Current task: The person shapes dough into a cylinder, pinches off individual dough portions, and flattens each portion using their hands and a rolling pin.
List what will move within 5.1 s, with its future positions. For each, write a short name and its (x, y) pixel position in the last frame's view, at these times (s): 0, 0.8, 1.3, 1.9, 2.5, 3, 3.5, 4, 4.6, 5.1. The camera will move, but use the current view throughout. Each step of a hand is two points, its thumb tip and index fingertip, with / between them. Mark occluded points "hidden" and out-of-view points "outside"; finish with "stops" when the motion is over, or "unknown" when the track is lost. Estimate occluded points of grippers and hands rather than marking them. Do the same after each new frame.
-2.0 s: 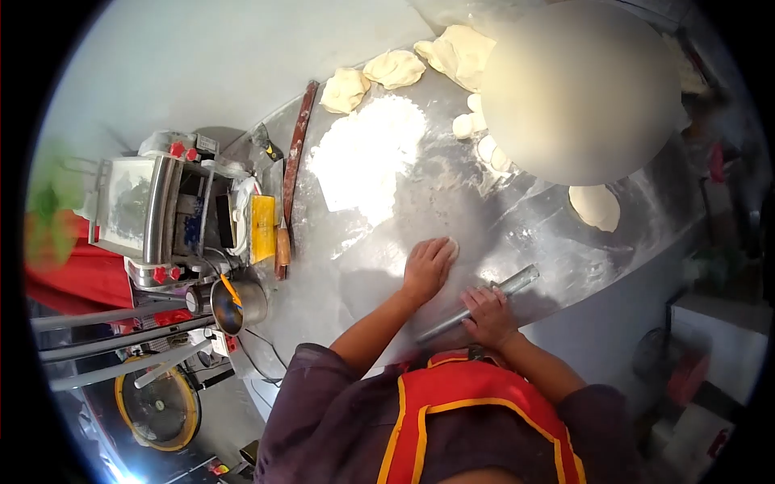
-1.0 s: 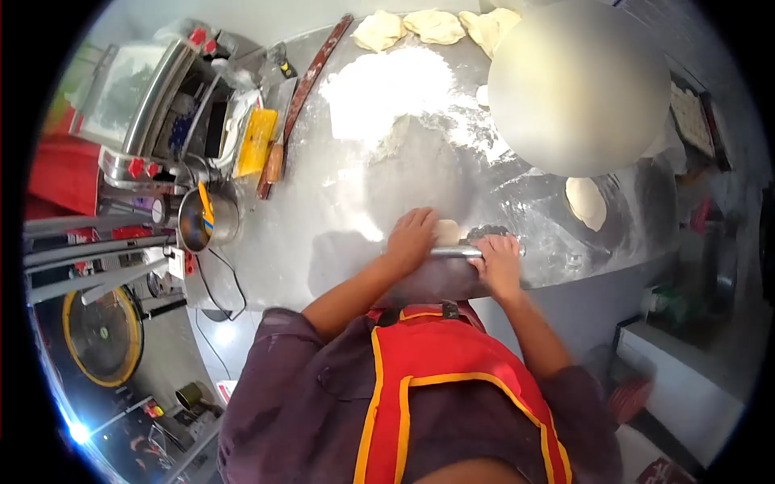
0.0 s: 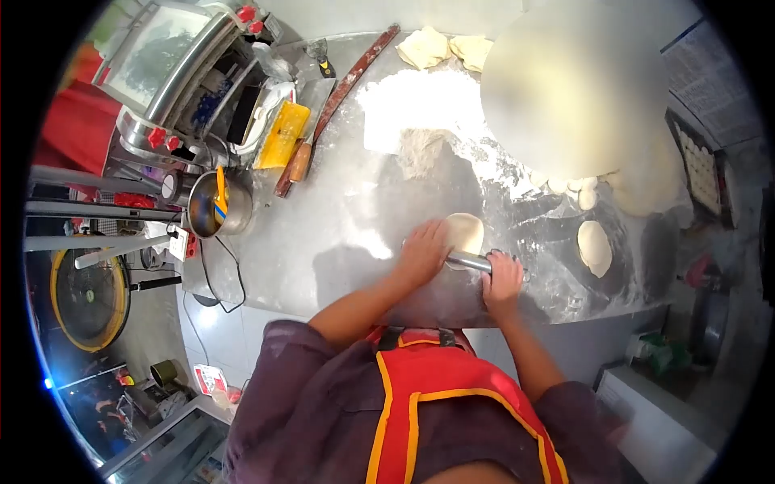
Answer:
metal rolling pin: (466, 259) (481, 288) (479, 267) (476, 286) (477, 265) (476, 256) (480, 253) (484, 293) stops
small dough portion: (463, 238) (419, 213) (459, 244) (448, 253) (452, 248) (453, 240) (452, 239) (552, 257) (575, 248) (575, 248)
left hand: (453, 255)/(445, 229) (416, 214)/(403, 197) (460, 230)/(453, 227) (443, 238)/(440, 236) (449, 241)/(443, 239) (453, 236)/(445, 237) (449, 239)/(443, 235) (557, 241)/(554, 235) (512, 188)/(518, 180) (464, 255)/(474, 243)
right hand: (484, 277)/(491, 258) (486, 291)/(497, 267) (476, 242)/(489, 221) (471, 272)/(486, 249) (466, 239)/(482, 218) (465, 226)/(477, 205) (463, 227)/(476, 206) (463, 305)/(474, 278) (463, 297)/(472, 274) (461, 298)/(470, 275)

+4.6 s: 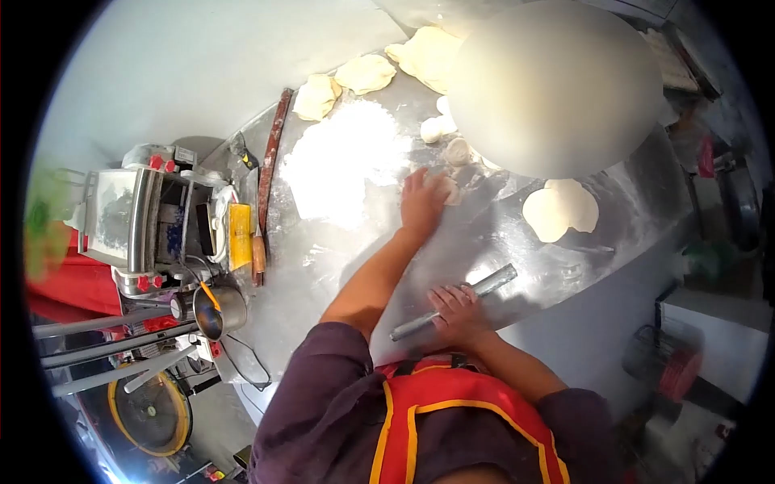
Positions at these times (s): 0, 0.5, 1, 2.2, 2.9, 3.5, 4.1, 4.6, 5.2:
metal rolling pin: (455, 304) (452, 305) (453, 304) (426, 226) (438, 287) (429, 267) (439, 301) (435, 305) (430, 304)
small dough portion: (447, 190) hidden hidden (406, 247) (416, 268) (429, 273) (411, 282) (408, 290) (404, 289)
left hand: (443, 191)/(446, 179) (419, 279)/(425, 264) (451, 245)/(446, 215) (401, 190)/(380, 165) (409, 260)/(401, 249) (419, 258)/(417, 256) (400, 266)/(399, 265) (399, 270)/(396, 269) (388, 273)/(387, 273)
right hand: (436, 319)/(433, 295) (435, 320)/(433, 296) (434, 319)/(432, 295) (440, 187)/(445, 160) (451, 295)/(445, 279) (411, 235)/(417, 211) (427, 280)/(428, 255) (428, 296)/(425, 270) (421, 289)/(421, 263)

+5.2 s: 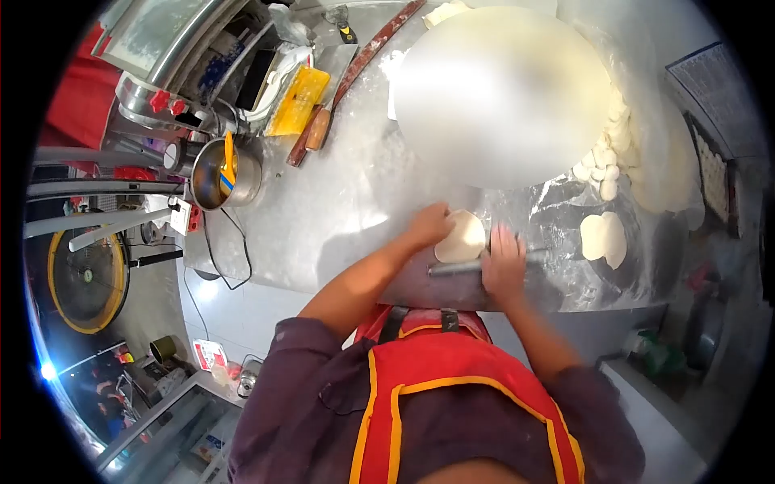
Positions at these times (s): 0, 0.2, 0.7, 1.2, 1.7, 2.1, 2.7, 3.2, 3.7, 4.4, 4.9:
metal rolling pin: (487, 264) (495, 222) (502, 231) (505, 274) (504, 273) (502, 274) (499, 273) (471, 254) (490, 198) (482, 270) (498, 280)
small dough portion: (460, 238) (476, 225) (543, 234) (598, 242) (590, 235) stops
small dough portion: hidden hidden hidden hidden (602, 202) (578, 204) (531, 209) (478, 215) (478, 215) (483, 241) (578, 195)
left hand: (457, 215)/(449, 215) (475, 214)/(464, 212) (468, 220)/(457, 213) (602, 221)/(603, 210) (553, 216)/(568, 208) (504, 234)/(515, 213) (509, 220)/(517, 199) (442, 243)/(443, 216) (478, 156)/(472, 123) (469, 237)/(474, 224) (555, 186)/(554, 175)
right hand: (483, 246)/(497, 221) (479, 192)/(494, 170) (475, 206)/(491, 186) (480, 285)/(491, 261) (483, 285)/(493, 263) (482, 283)/(493, 262) (488, 286)/(496, 263) (490, 263)/(504, 239) (514, 175)/(531, 152) (504, 281)/(507, 266) (512, 291)/(517, 276)

